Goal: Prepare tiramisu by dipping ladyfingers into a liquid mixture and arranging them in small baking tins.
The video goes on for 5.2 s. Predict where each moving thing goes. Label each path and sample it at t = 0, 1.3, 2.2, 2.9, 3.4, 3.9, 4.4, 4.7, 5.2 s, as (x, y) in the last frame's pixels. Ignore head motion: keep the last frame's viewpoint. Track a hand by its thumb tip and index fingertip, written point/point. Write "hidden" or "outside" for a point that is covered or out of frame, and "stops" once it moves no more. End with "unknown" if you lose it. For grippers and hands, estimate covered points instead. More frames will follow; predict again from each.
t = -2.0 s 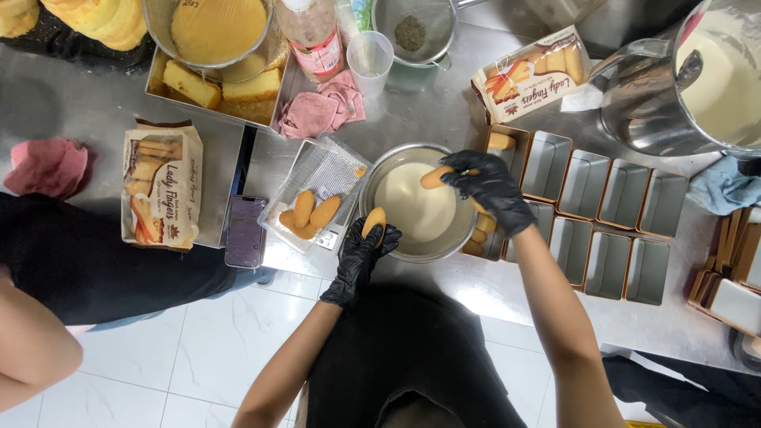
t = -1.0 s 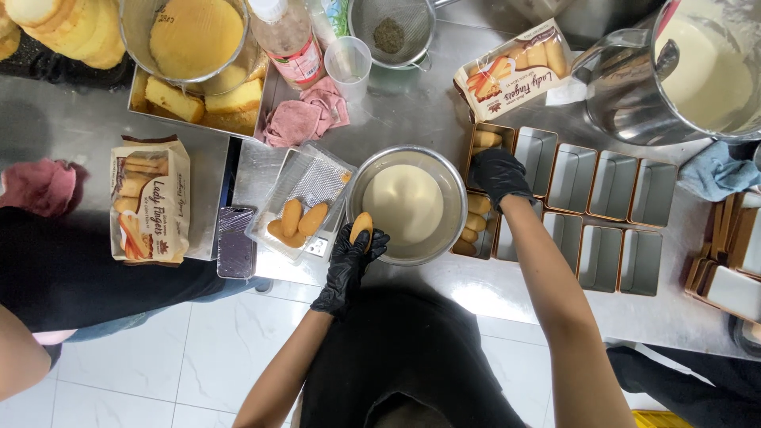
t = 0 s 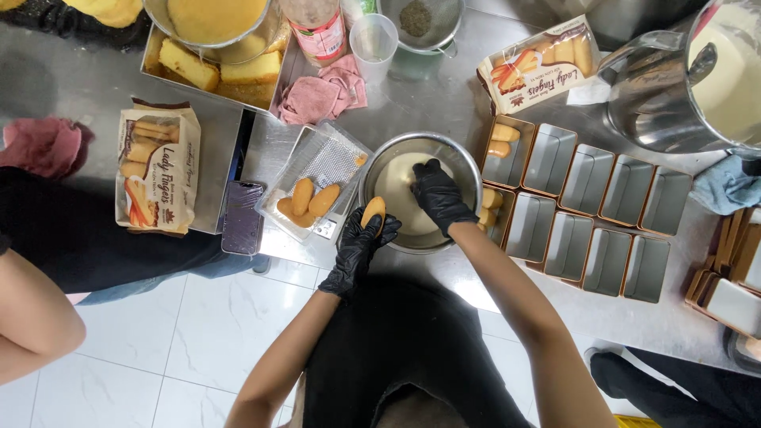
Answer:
ladyfinger biscuit: hidden hidden hidden (424, 175) (422, 182) (451, 189) (516, 155) (494, 161) (490, 164)
right hand: (417, 186)/(416, 169) (440, 167)/(441, 163) (448, 170)/(450, 158) (439, 180)/(438, 162) (453, 190)/(440, 173) (462, 192)/(453, 178) (514, 160)/(518, 147) (492, 167)/(496, 154) (492, 167)/(490, 166)

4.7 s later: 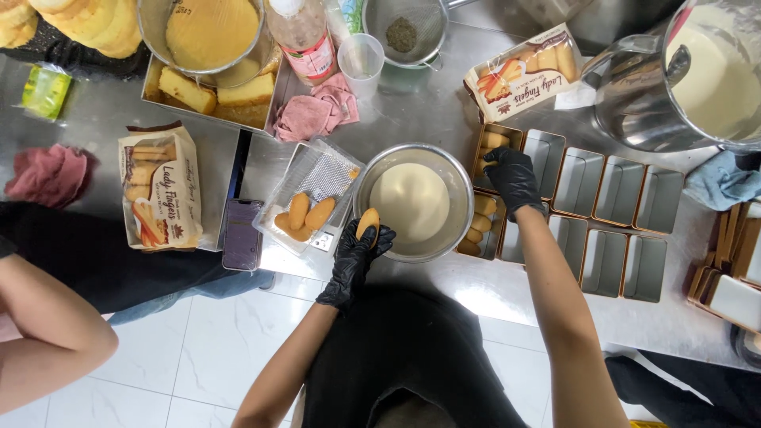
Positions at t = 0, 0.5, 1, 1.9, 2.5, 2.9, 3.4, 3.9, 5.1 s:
ladyfinger biscuit: (367, 224) (367, 224) (369, 223) hidden hidden (406, 197) (401, 203) (436, 186) (406, 198)
left hand: (371, 229)/(375, 221) (370, 230)/(373, 220) (373, 229)/(376, 221) (375, 232)/(375, 210) (376, 232)/(376, 211) (377, 232)/(377, 211) (377, 232)/(375, 210) (378, 233)/(378, 211) (389, 218)/(382, 196)
right hand: (484, 171)/(487, 158) (484, 170)/(482, 170) (489, 162)/(486, 157) (399, 211)/(402, 190) (401, 210)/(394, 193) (414, 198)/(411, 185) (411, 200)/(408, 190) (443, 183)/(439, 172) (426, 196)/(420, 187)

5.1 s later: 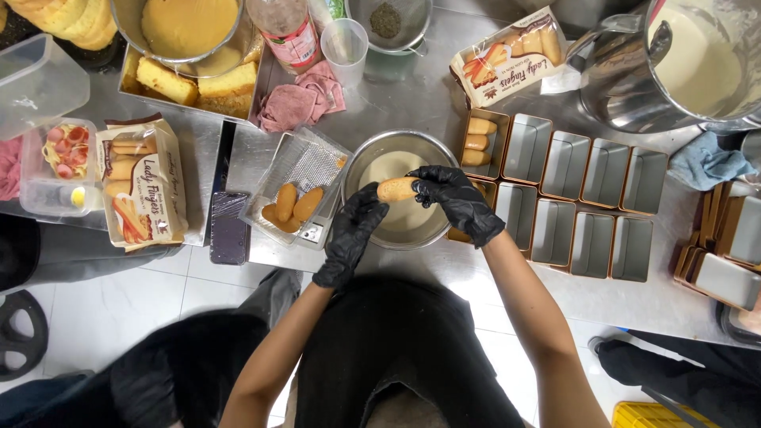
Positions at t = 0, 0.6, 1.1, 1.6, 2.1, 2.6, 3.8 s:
ladyfinger biscuit: (397, 189) (409, 199) (472, 171) hidden hidden hidden hidden
clear plastic tray: (296, 187) (296, 187) (296, 187) (296, 187) (296, 187) (297, 191) (402, 155)
bunch of ladyfinger biscuits: (290, 207) (290, 207) (290, 207) (290, 207) (290, 207) (294, 209) (373, 194)
left hand: (381, 210)/(374, 188) (392, 212)/(390, 193) (371, 220)/(368, 197) (373, 223)/(369, 199) (371, 222)/(367, 198) (274, 208)/(219, 189) (358, 193)/(350, 164)
right hand: (418, 187)/(412, 178) (421, 202)/(418, 186) (479, 170)/(482, 160) (470, 164)/(467, 166) (470, 163)/(464, 165) (474, 160)/(473, 160) (367, 207)/(372, 166)

